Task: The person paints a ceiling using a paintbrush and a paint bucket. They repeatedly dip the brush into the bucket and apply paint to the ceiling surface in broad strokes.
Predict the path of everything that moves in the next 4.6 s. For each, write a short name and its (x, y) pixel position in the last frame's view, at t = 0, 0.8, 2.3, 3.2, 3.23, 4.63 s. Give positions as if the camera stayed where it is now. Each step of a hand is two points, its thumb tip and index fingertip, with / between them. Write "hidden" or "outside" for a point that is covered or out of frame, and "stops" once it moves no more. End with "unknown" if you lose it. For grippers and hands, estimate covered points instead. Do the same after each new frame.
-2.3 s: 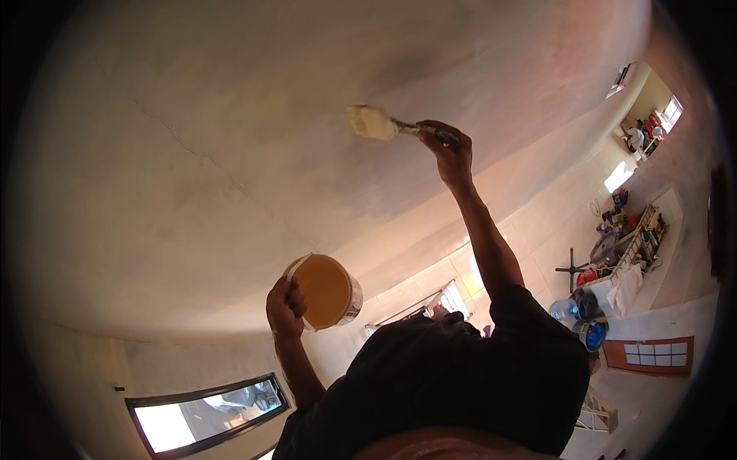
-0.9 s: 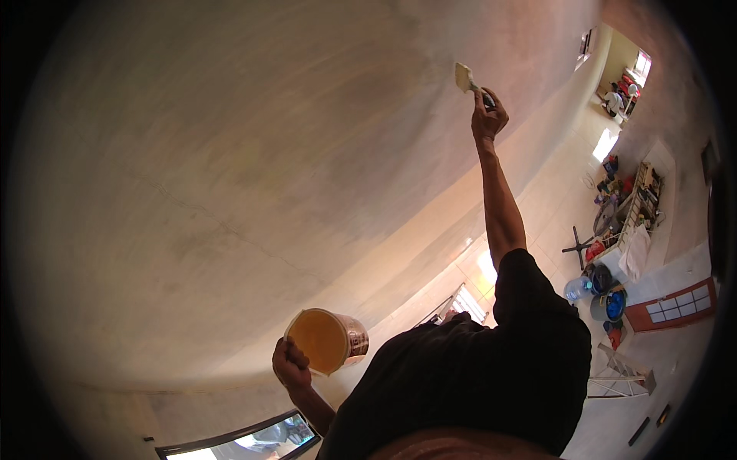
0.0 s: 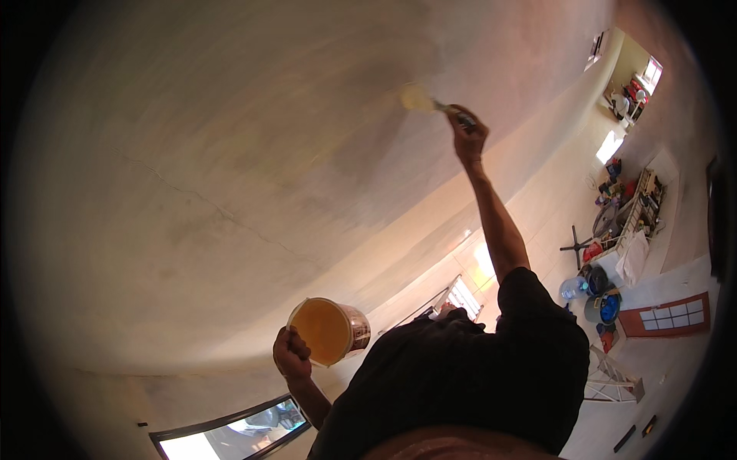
wide paintbrush: (435, 105) (345, 306) (338, 321) (340, 315) (339, 315) (349, 315)
left hand: (283, 331)/(293, 333) (299, 317)/(313, 321) (299, 314)/(312, 313) (302, 313)/(313, 314) (302, 313)/(313, 314) (296, 318)/(308, 321)
right hand: (447, 113)/(452, 106) (356, 297)/(350, 288) (340, 320)/(338, 312) (344, 319)/(338, 310) (343, 316)/(337, 307) (361, 304)/(357, 296)

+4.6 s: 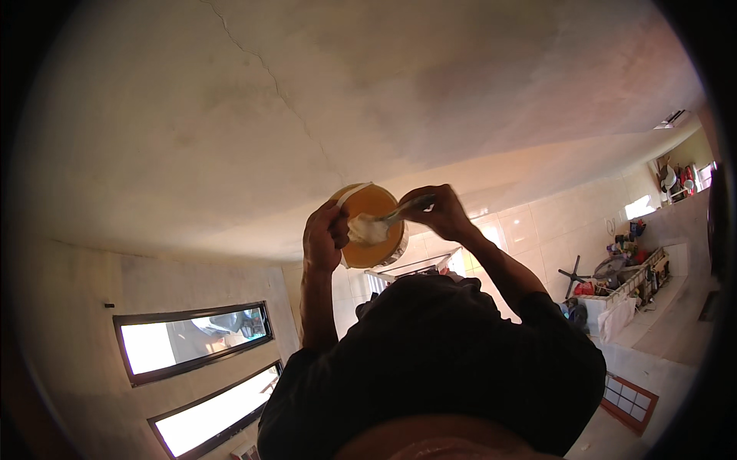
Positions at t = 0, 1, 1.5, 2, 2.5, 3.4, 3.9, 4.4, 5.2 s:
wide paintbrush: (388, 220) (433, 90) (448, 84) (482, 85) (550, 90) (400, 138) (375, 211) (374, 219) (373, 213)
small paint bucket with white handle: (367, 227) (354, 233) (346, 240) (354, 232) (356, 235) (349, 230) (349, 229) (352, 228) (360, 225)
left hand: (331, 205)/(343, 211) (311, 224)/(322, 226) (300, 223)/(310, 225) (304, 218)/(314, 222) (307, 219)/(317, 224) (329, 212)/(340, 215) (336, 211)/(351, 214) stops
right hand: (405, 213)/(403, 204) (430, 116)/(439, 104) (456, 100)/(461, 92) (480, 107)/(489, 99) (551, 102)/(555, 99) (422, 140)/(422, 129) (381, 208)/(381, 202) (374, 223)/(371, 215) (377, 219)/(377, 213)

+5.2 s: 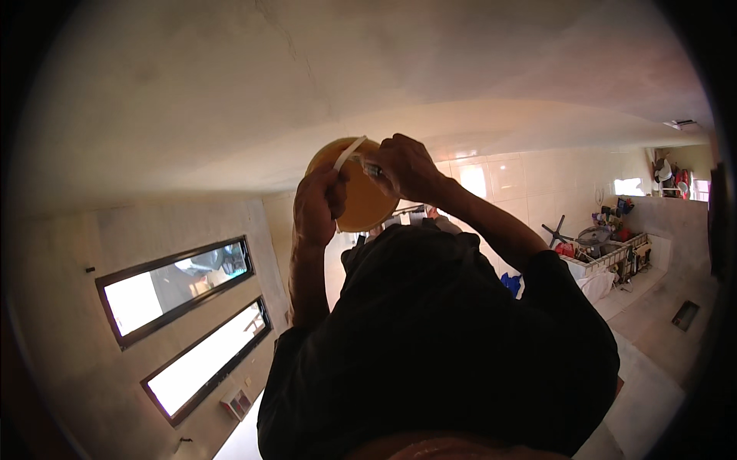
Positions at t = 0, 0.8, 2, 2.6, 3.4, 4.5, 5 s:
wide paintbrush: (370, 168) (364, 179) (376, 171) (369, 176) (369, 173) (384, 183) (485, 78)
left hand: (326, 170)/(343, 176) (323, 172)/(337, 175) (339, 165)/(356, 178) (338, 160)/(352, 171) (330, 164)/(346, 175) (329, 166)/(343, 174) (307, 173)/(319, 176)
right hand: (374, 175)/(375, 169) (361, 191)/(365, 182) (380, 177)/(376, 162) (375, 183)/(376, 173) (374, 182)/(373, 169) (401, 180)/(397, 169) (509, 98)/(508, 87)

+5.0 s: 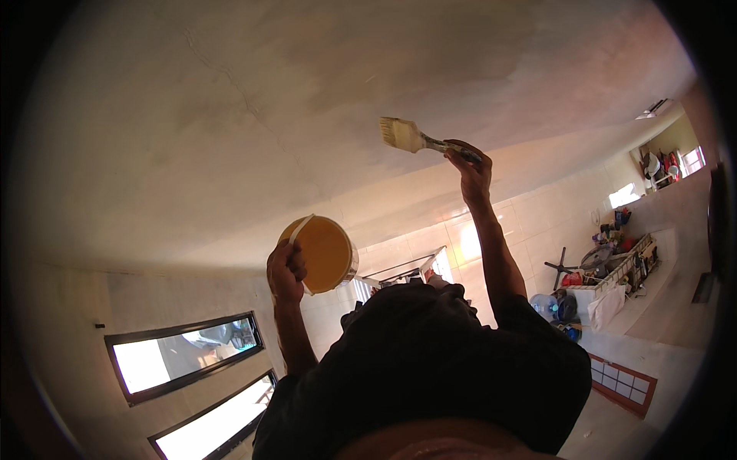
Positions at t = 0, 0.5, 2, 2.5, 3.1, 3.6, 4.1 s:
wide paintbrush: (424, 140) (442, 113) (505, 103) (470, 125) (346, 135) (524, 113) (500, 166)
left hand: (286, 244)/(296, 245) (277, 248)/(288, 251) (271, 251)/(280, 256) (274, 255)/(283, 259) (275, 254)/(284, 257) (281, 255)/(291, 258) (284, 257)/(296, 261)
right hand: (447, 152)/(446, 143) (457, 127)/(460, 119) (501, 123)/(507, 122) (475, 138)/(479, 132) (355, 163)/(363, 149) (525, 126)/(529, 123) (514, 182)/(513, 179)

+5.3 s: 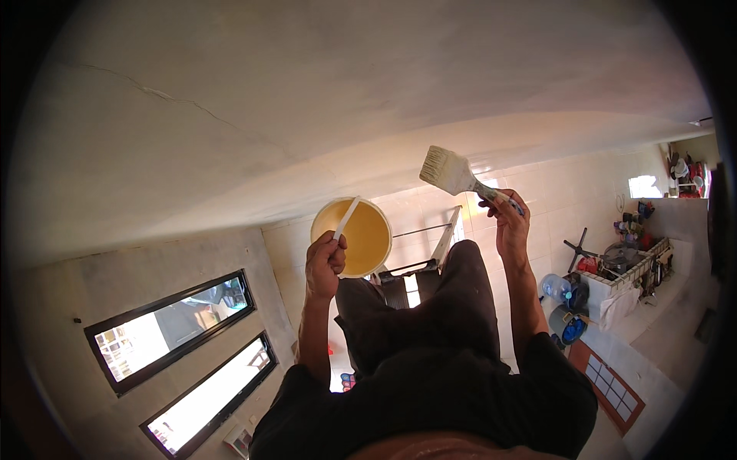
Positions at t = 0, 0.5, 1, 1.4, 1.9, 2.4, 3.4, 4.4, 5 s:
wide paintbrush: (471, 182) (443, 182) (438, 180) (431, 168) (325, 115) (450, 100) (388, 114) (442, 154) (374, 214)
small paint bucket with white handle: (352, 237) (363, 223) (365, 217) (369, 217) (366, 215) (366, 211) (362, 221) (353, 228) (353, 229)
left hand: (331, 240)/(343, 245) (347, 224)/(356, 230) (353, 219)/(360, 224) (358, 218)/(365, 222) (353, 209)/(361, 212) (353, 206)/(361, 209) (341, 215)/(351, 215) (315, 217)/(326, 219) (323, 208)/(335, 214)
right hand: (499, 196)/(493, 192) (470, 193)/(467, 189) (463, 192)/(462, 186) (455, 180)/(453, 173) (348, 119)/(346, 113) (468, 114)/(467, 104) (405, 121)/(404, 115) (470, 160)/(465, 151) (384, 211)/(385, 203)

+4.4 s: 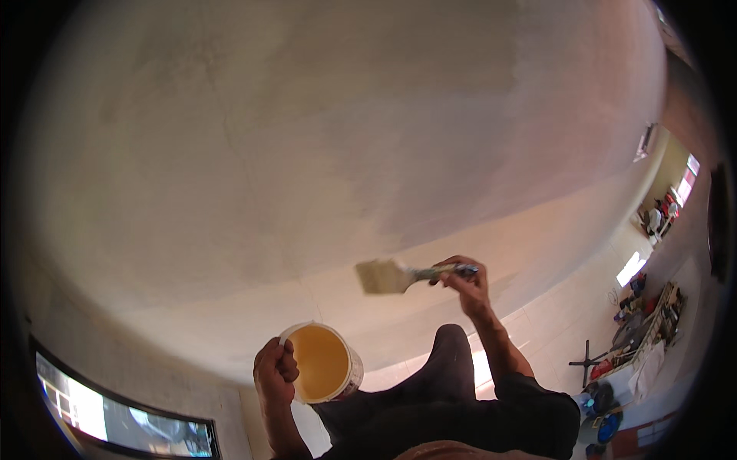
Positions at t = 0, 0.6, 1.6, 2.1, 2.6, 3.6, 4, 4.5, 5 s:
wide paintbrush: (412, 275) (340, 339) (361, 356) (365, 342) (363, 360) (367, 355) (373, 335) (366, 365) (370, 347)
small paint bucket with white handle: (319, 362) (318, 361) (356, 362) (368, 362) (369, 363) (367, 358) (362, 359) (363, 364) (365, 365)
left hand: (277, 345)/(288, 348) (285, 334)/(299, 343) (332, 335)/(349, 343) (329, 335)/(342, 343) (329, 334)/(342, 343) (338, 328)/(352, 339) stops
right hand: (442, 275)/(436, 268) (352, 334)/(352, 328) (369, 361)/(371, 355) (372, 359)/(370, 348) (369, 364)/(373, 356) (379, 355)/(373, 346) (384, 349)/(377, 334) (380, 357)/(375, 352) (382, 355)/(379, 342)

